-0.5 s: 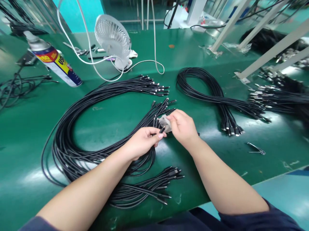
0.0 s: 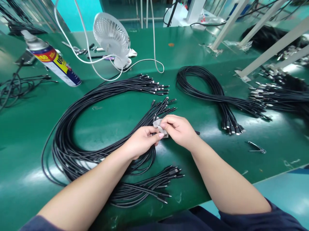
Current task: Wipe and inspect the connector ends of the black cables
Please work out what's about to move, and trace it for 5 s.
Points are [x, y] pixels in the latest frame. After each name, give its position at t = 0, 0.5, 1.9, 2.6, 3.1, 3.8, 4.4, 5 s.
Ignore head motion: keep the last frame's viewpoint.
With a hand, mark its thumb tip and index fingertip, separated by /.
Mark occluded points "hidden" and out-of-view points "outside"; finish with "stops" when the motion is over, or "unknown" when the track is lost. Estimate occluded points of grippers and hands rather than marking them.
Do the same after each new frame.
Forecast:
grey wiping cloth: [161, 127] [159, 128] [166, 133] [169, 140] [167, 139] [168, 140] [166, 131] [168, 139]
right hand: [158, 124]/[162, 130] [160, 127]/[159, 128] [161, 123]/[163, 129] [165, 132]/[164, 134] [166, 127]/[165, 131] [164, 130]/[165, 132] [165, 123]/[163, 124] [160, 125]/[164, 131]

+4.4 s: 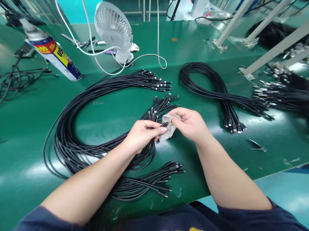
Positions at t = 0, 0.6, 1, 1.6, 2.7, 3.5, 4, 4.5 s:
grey wiping cloth: [168, 127] [169, 135] [167, 128] [168, 129] [162, 124] [164, 135] [166, 133] [167, 132]
small bunch of black cables: [152, 142] [151, 142] [151, 141] [151, 141] [149, 139] [153, 137] stops
left hand: [170, 130]/[165, 130] [170, 130]/[165, 130] [170, 129]/[163, 129] [170, 131]/[163, 129] [160, 115]/[156, 127] [163, 122]/[158, 126] [164, 125]/[157, 128] [167, 125]/[158, 131]
right hand: [167, 119]/[165, 120] [163, 121]/[166, 127] [167, 117]/[168, 124] [164, 119]/[165, 126] [160, 115]/[159, 117] [157, 134]/[157, 124] [155, 124]/[159, 121] [157, 127]/[161, 122]

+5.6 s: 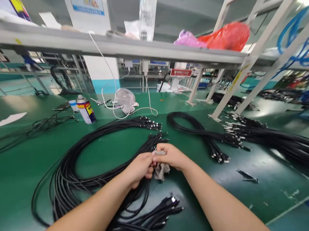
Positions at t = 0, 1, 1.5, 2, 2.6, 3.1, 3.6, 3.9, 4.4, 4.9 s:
grey wiping cloth: [161, 167] [163, 158] [162, 155] [164, 143] [161, 147] [163, 151] [165, 155] [165, 160] [165, 155] [164, 153]
small bunch of black cables: [147, 178] [150, 173] [151, 169] [153, 167] [152, 166] stops
left hand: [161, 151]/[155, 163] [164, 154]/[160, 164] [161, 153]/[159, 163] [162, 152]/[159, 163] [162, 152]/[158, 164] [158, 146]/[156, 153] [161, 149]/[159, 154] [161, 150]/[158, 156] [165, 156]/[159, 163] [162, 154]/[159, 163]
right hand: [151, 162]/[160, 158] [157, 146]/[160, 153] [161, 142]/[163, 148] [167, 133]/[159, 142] [160, 149]/[160, 149] [158, 148]/[161, 147] [158, 153]/[161, 149] [157, 156]/[159, 154] [157, 149]/[160, 149] [158, 145]/[159, 149]

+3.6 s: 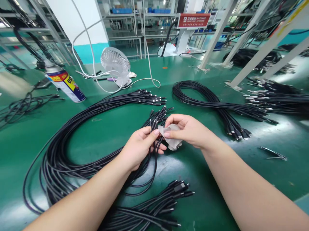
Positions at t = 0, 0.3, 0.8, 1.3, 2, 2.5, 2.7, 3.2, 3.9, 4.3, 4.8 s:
grey wiping cloth: [171, 137] [171, 142] [171, 136] [170, 135] [176, 135] [174, 134] [172, 133] [177, 126] [183, 146] [178, 142] [169, 136]
small bunch of black cables: [153, 150] [153, 151] [153, 151] [153, 151] [156, 150] [157, 150] [153, 151] [155, 151] [160, 151] [163, 151] [153, 148]
left hand: [166, 129]/[162, 135] [166, 130]/[162, 137] [171, 138]/[163, 145] [168, 135]/[163, 146] [171, 137]/[169, 150] [171, 136]/[171, 141] [170, 135]/[168, 143] [166, 137]/[169, 143] [169, 158]/[170, 166] [173, 159]/[171, 169] [168, 133]/[161, 133]
right hand: [162, 135]/[165, 128] [160, 138]/[163, 135] [160, 130]/[165, 129] [162, 125]/[163, 128] [173, 124]/[169, 129] [169, 118]/[171, 128] [166, 119]/[172, 130] [181, 108]/[180, 123] [184, 173]/[173, 149] [173, 159]/[171, 149] [161, 123]/[167, 132]

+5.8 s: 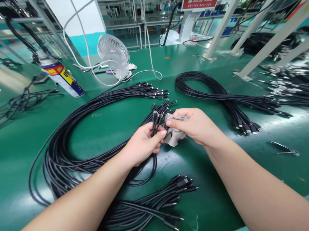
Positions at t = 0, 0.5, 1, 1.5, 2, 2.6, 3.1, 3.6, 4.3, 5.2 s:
grey wiping cloth: [174, 130] [173, 130] [176, 116] [174, 122] [175, 126] [175, 128] [174, 124] [175, 125] [174, 121] [170, 130]
left hand: [172, 130]/[162, 132] [174, 132]/[163, 135] [173, 132]/[164, 139] [174, 137]/[170, 144] [177, 136]/[167, 139] [171, 130]/[160, 128] [170, 129]/[159, 129] [171, 131]/[160, 129] [178, 143]/[165, 135] [169, 127]/[160, 127]
right hand: [161, 122]/[172, 128] [165, 117]/[171, 126] [174, 106]/[172, 115] [167, 123]/[165, 121] [168, 114]/[167, 122] [172, 108]/[169, 117] [170, 116]/[172, 120] [173, 113]/[180, 119] [173, 110]/[175, 118] [164, 121]/[169, 124]

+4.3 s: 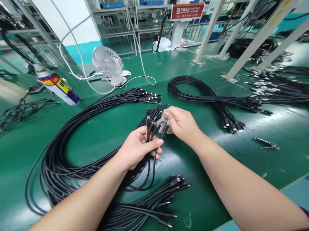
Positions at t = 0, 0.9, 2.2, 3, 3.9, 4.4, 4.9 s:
grey wiping cloth: [166, 123] [161, 133] [175, 116] [183, 108] [190, 109] [184, 116] [184, 116]
small bunch of black cables: [150, 149] [145, 147] [145, 153] [168, 170] [149, 183] stops
small bunch of black cables: hidden hidden hidden [136, 136] [126, 143] [120, 139] [112, 142]
black pen-like tool: hidden hidden hidden [174, 130] [169, 116] [173, 104] [161, 141]
left hand: [168, 144]/[157, 138] [160, 130]/[152, 130] [156, 137]/[159, 139] [187, 179]/[178, 165] [126, 147]/[124, 149] [118, 144]/[119, 144] [112, 144]/[115, 149]
right hand: [164, 113]/[167, 121] [155, 125]/[161, 127] [171, 107]/[173, 119] [174, 121]/[175, 116] [167, 120]/[168, 115] [174, 108]/[176, 112] [145, 135]/[143, 148]

